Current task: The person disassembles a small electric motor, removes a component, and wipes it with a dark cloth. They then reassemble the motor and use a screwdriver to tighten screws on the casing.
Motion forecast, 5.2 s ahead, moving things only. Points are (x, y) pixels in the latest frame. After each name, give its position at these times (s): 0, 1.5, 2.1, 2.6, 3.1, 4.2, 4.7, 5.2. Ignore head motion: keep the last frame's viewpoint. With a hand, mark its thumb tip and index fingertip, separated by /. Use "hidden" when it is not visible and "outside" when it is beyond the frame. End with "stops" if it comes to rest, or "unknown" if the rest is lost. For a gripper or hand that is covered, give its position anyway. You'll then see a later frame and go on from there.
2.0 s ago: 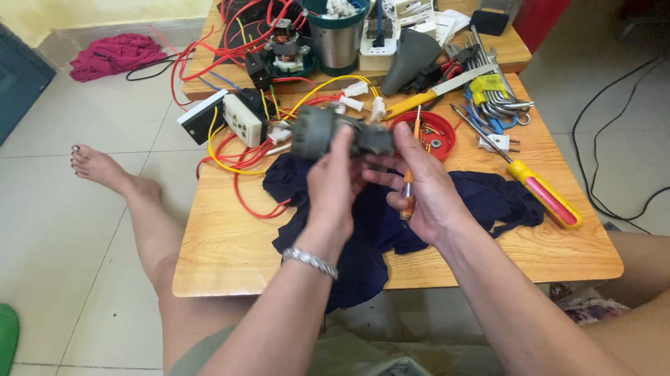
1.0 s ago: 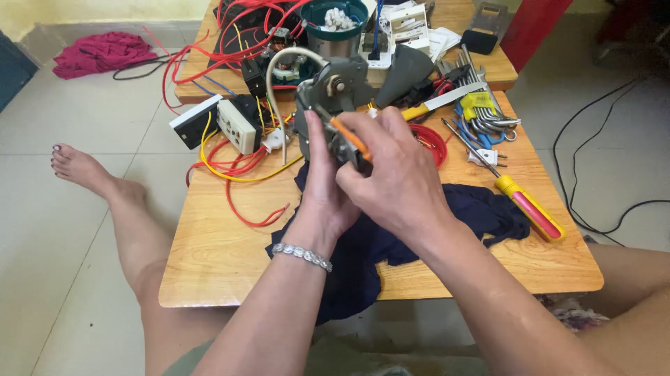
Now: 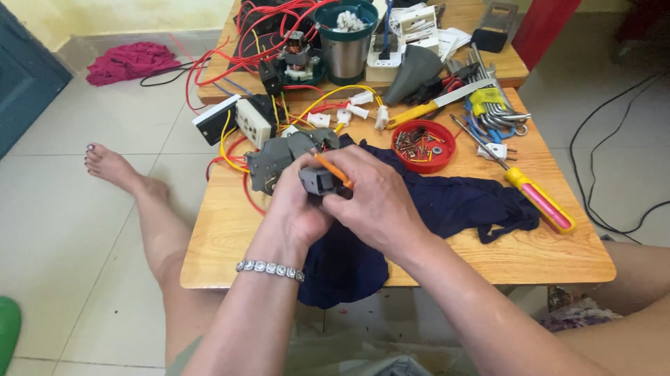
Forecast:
gray electric motor: (287, 157) (294, 152) stops
gray pivot bracket with metal plate: (319, 181) (374, 150) (420, 168) (416, 171) (427, 165) (421, 164) (427, 164) (461, 148)
small orange screwdriver: (332, 169) (434, 169) (459, 198) (454, 201) (457, 203) (455, 202) (457, 201) (461, 204)
left hand: (317, 146)/(330, 155) (296, 148)/(339, 160) (281, 153)/(342, 165) (300, 156)/(338, 170) (363, 194)/(366, 189) (373, 169)/(385, 169) (379, 177)/(380, 180) (409, 150)/(408, 144)
right hand: (331, 201)/(312, 160) (385, 174)/(391, 137) (439, 167)/(442, 179) (437, 166)/(441, 180) (450, 162)/(448, 182) (441, 163)/(443, 177) (448, 164)/(444, 178) (476, 163)/(457, 169)

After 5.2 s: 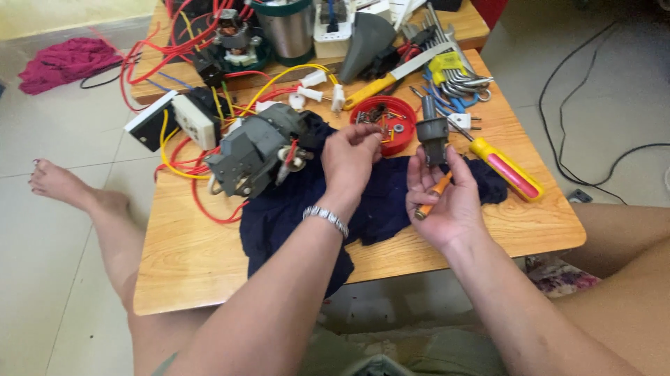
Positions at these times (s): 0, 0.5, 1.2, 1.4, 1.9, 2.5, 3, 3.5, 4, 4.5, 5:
gray pivot bracket with metal plate: (432, 129) (421, 132) (371, 168) (371, 168) (367, 172) (357, 174) (361, 177) (355, 175) (358, 174) (370, 184) (353, 177)
small orange screwdriver: (438, 190) (430, 191) (413, 190) (414, 190) (410, 193) (403, 191) (408, 189) (436, 140) (424, 141) stops
dark navy cloth: (372, 209) (372, 209) (372, 209) (372, 209) (372, 209) (372, 209) (372, 209) (372, 209) (358, 215) (359, 225) (292, 224)
left hand: (378, 137)/(377, 130) (364, 177)/(363, 165) (358, 177)/(351, 163) (361, 181)/(350, 163) (351, 171)/(353, 171) (347, 173)/(342, 153) (351, 174)/(342, 158) (340, 163)/(347, 167) (340, 165)/(352, 177) (358, 164)/(360, 180) (356, 169)/(355, 183)
right hand: (449, 145)/(431, 153) (439, 145)/(423, 154) (381, 183)/(388, 159) (382, 189)/(389, 161) (382, 189)/(380, 164) (368, 207)/(368, 158) (381, 184)/(375, 165) (430, 160)/(444, 126) (461, 171)/(453, 161) (446, 189)/(457, 177) (378, 197)/(370, 177)

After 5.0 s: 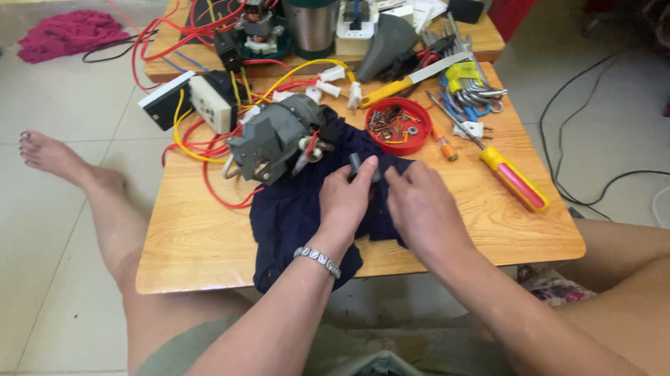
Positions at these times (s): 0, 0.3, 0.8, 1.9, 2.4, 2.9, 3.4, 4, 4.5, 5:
gray pivot bracket with metal plate: (366, 170) (379, 175) (370, 170) (369, 166) (370, 167) (372, 169) (368, 168) (383, 172) stops
dark navy cloth: (309, 209) (310, 203) (305, 200) (308, 197) (309, 201) (307, 200) (303, 197) (309, 189) (313, 193) (315, 194)
right hand: (392, 191)/(386, 170) (414, 192)/(409, 182) (382, 194)/(383, 173) (384, 183)/(382, 168) (383, 184)/(382, 171) (389, 147)/(397, 146) (389, 162)/(391, 156) (401, 169)/(399, 158) (400, 163)/(400, 155) (406, 177)/(407, 170)

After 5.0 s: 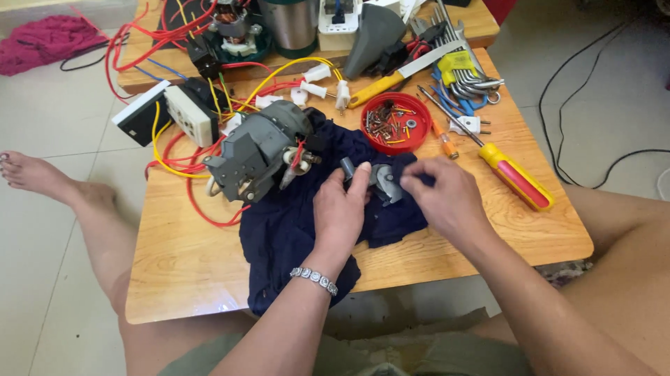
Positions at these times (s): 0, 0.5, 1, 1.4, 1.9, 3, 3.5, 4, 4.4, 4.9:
gray pivot bracket with metal plate: (377, 180) (377, 181) (382, 179) (376, 164) (361, 182) (385, 209) (370, 221) (400, 190) (363, 178) (354, 183)
dark navy cloth: (304, 214) (304, 214) (304, 214) (376, 220) (310, 223) (309, 218) (307, 216) (306, 221) (306, 221) (299, 216)
left hand: (367, 168)/(364, 183) (367, 168)/(364, 184) (364, 166)/(363, 181) (340, 152)/(360, 160) (358, 160)/(369, 165) (347, 163)/(402, 169) (323, 167)/(402, 164) (351, 131)/(384, 135) (333, 164)/(357, 159) (332, 169)/(354, 164)
right hand: (404, 184)/(405, 176) (399, 201)/(401, 194) (437, 202)/(439, 187) (471, 170)/(463, 161) (362, 194)/(364, 179) (397, 161)/(402, 150) (460, 132)/(456, 154) (407, 166)/(401, 170) (404, 173)/(411, 160) (366, 186)/(365, 151)

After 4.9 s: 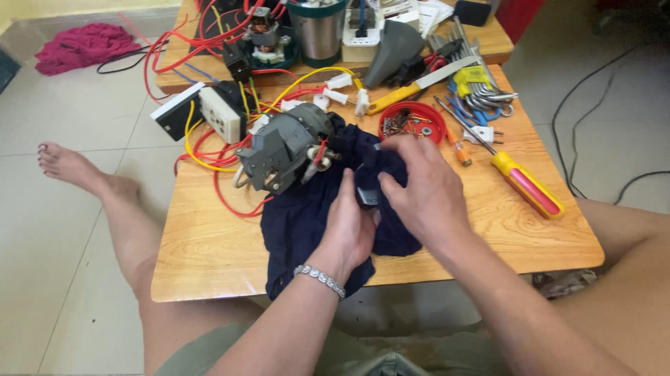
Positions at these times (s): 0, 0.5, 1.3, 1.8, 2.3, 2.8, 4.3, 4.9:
gray pivot bracket with metal plate: (368, 183) (368, 186) (382, 182) (382, 187) (379, 189) (383, 187) (431, 160) (428, 166)
dark navy cloth: (317, 209) (309, 208) (317, 206) (321, 209) (323, 209) (323, 209) (335, 212) (335, 212)
left hand: (348, 169)/(369, 165) (357, 173)/(370, 166) (361, 171)/(372, 163) (362, 175)/(372, 163) (364, 177)/(372, 164) (364, 178)/(373, 166) (375, 162)/(378, 138) (421, 193)/(406, 164)
right hand: (381, 184)/(381, 151) (361, 191)/(363, 182) (401, 159)/(406, 159) (401, 188)/(405, 185) (401, 189)/(402, 189) (432, 192)/(431, 191) (449, 169)/(439, 170) (448, 171)/(437, 171)

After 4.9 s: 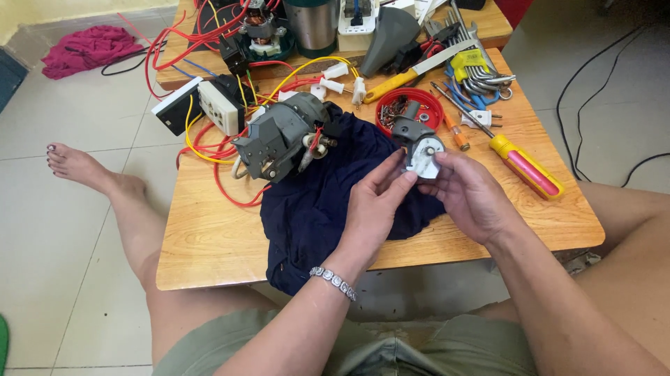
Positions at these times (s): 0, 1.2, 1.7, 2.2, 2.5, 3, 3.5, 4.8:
gray pivot bracket with metal plate: (420, 149) (418, 145) (416, 149) (414, 153) (412, 152) (459, 122) (449, 105) (364, 61)
left hand: (414, 177)/(399, 149) (413, 175)/(407, 149) (405, 174)/(400, 152) (395, 176)/(396, 154) (389, 177)/(390, 158) (398, 191)/(398, 172) (400, 200)/(391, 167) (392, 192)/(382, 162)
right hand: (440, 153)/(429, 154) (441, 160)/(419, 146) (439, 157)/(421, 146) (430, 159)/(422, 145) (427, 158)/(419, 144) (452, 141)/(475, 125) (453, 123)/(469, 107) (355, 110)/(357, 117)

